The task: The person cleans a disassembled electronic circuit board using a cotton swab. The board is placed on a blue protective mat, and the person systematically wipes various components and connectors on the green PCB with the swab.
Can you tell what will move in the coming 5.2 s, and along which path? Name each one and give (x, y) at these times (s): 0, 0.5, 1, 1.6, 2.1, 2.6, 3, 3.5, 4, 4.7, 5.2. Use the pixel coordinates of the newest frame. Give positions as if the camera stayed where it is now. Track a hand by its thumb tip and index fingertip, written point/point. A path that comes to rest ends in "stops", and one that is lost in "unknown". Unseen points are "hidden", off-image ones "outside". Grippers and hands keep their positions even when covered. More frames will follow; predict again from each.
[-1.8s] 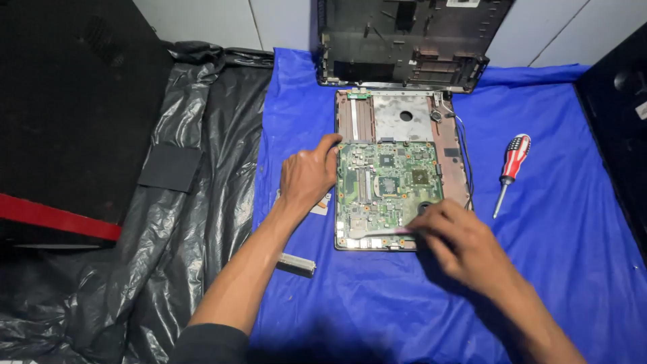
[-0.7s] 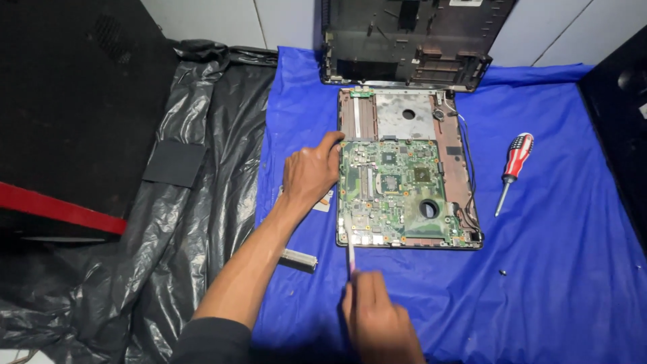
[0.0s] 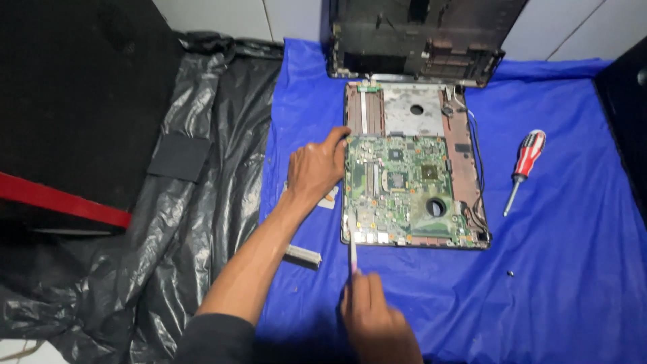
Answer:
pink and white toothbrush: (355, 271) (377, 261) (411, 234) (403, 214) (418, 210) (432, 221) (446, 234) (431, 232) (394, 259) (438, 188) (413, 177)
right hand: (354, 277)/(355, 288) (383, 303)/(388, 286) (469, 259)/(423, 228) (437, 208)/(408, 208) (448, 206)/(419, 207) (442, 218)/(449, 213) (457, 235)/(457, 233) (444, 236)/(451, 232) (398, 271)/(406, 261) (454, 189)/(445, 184) (419, 178)/(417, 172)

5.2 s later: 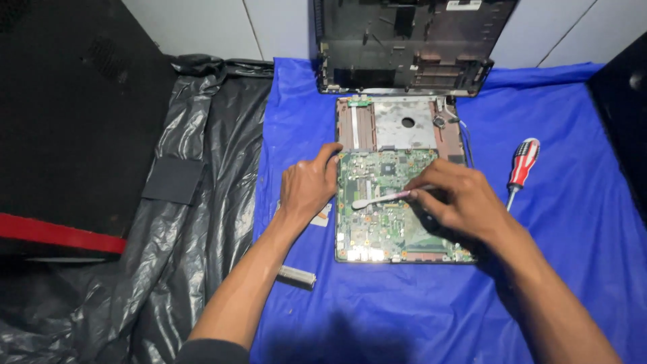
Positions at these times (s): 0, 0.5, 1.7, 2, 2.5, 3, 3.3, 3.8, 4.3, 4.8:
pink and white toothbrush: (403, 194) (409, 165) (442, 160) (443, 174) (430, 169) (471, 174) (488, 162) (473, 151) (464, 153) (486, 152)
right hand: (409, 194)/(407, 189) (424, 183)/(411, 161) (464, 171)/(446, 158) (464, 180)/(446, 173) (448, 176)/(431, 164) (491, 177)/(474, 169) (515, 169)/(497, 158) (495, 161)/(488, 155) (486, 163)/(476, 157) (509, 159)/(498, 152)

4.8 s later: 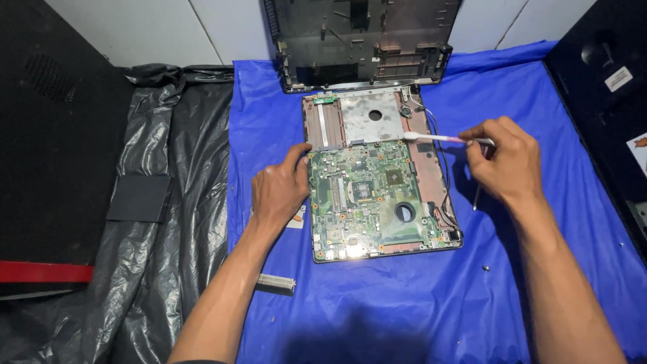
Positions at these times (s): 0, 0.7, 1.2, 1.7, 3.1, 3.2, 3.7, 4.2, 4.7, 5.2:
pink and white toothbrush: (452, 139) (438, 150) (454, 153) (463, 159) (446, 201) (453, 203) (443, 204) (437, 209) (432, 212) (428, 211)
right hand: (474, 143)/(463, 137) (452, 151)/(450, 149) (470, 153)/(466, 151) (467, 158)/(475, 156) (446, 196)/(456, 204) (453, 197)/(461, 209) (441, 203)/(448, 206) (438, 207)/(445, 214) (424, 212)/(438, 215) (419, 212)/(433, 215)

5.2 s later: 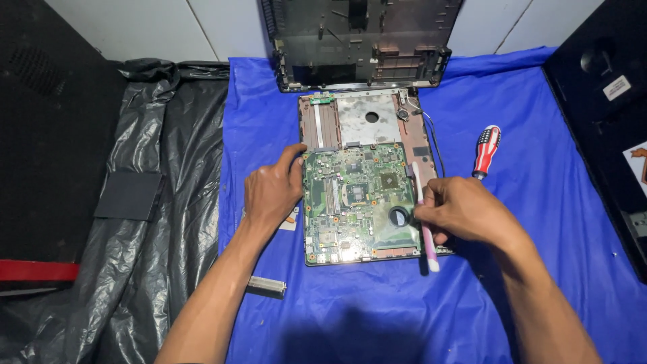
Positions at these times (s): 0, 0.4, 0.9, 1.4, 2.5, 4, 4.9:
pink and white toothbrush: (424, 215) (454, 165) (479, 142) (446, 159) (425, 153) (432, 139) (411, 155)
open laptop chassis with green motherboard: (372, 173) (372, 173) (372, 173) (372, 173) (372, 173) (369, 168) (369, 224)
left hand: (299, 163)/(305, 151) (298, 163)/(303, 149) (297, 162)/(303, 149) (297, 162)/(304, 149) (299, 163)/(304, 151) (309, 158)/(295, 158) (291, 231)/(280, 223)
right hand: (415, 216)/(429, 219) (458, 165)/(456, 171) (483, 136)/(474, 140) (459, 161)/(455, 158) (434, 156)/(437, 152) (437, 167)/(435, 162) (415, 172)/(426, 182)

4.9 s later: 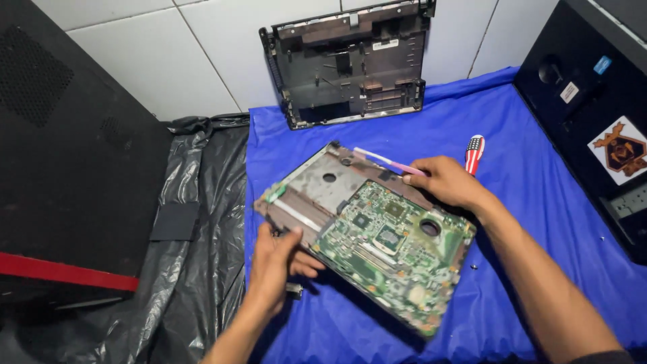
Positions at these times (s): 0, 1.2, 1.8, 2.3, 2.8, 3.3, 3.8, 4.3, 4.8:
pink and white toothbrush: (398, 166) (404, 179) (414, 245) (393, 243) (389, 257) (381, 247) (375, 264) (370, 254) (377, 248)
open laptop chassis with green motherboard: (366, 224) (360, 203) (363, 192) stops
left hand: (299, 229)/(291, 227) (336, 271)/(339, 268) (375, 255)/(355, 199) (375, 253)/(343, 197) stops
right hand: (404, 179)/(415, 187) (412, 191)/(408, 177) (428, 268)/(419, 243) (399, 271)/(392, 238) (394, 294)/(390, 252) (385, 276)/(380, 240) (381, 299)/(377, 257) (379, 283)/(373, 248) (384, 276)/(376, 242)

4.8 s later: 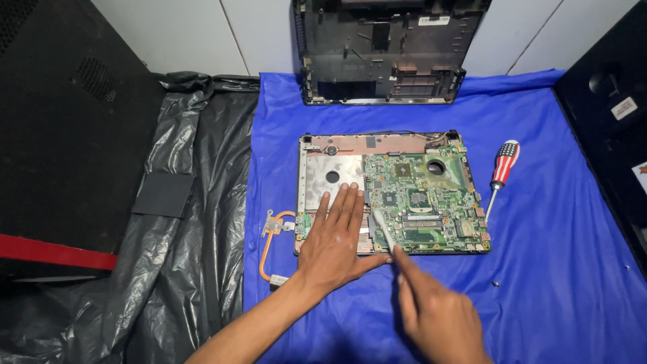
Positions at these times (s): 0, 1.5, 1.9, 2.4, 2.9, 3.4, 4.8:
pink and white toothbrush: (396, 254) (417, 197) (398, 193) (405, 192) (433, 237) (443, 260) (466, 235)
right hand: (401, 286)/(395, 247) (424, 188)/(418, 198) (399, 179)/(406, 185) (406, 181)/(415, 186) (454, 243)/(435, 235) (464, 280)/(450, 257) (492, 250)/(470, 235)

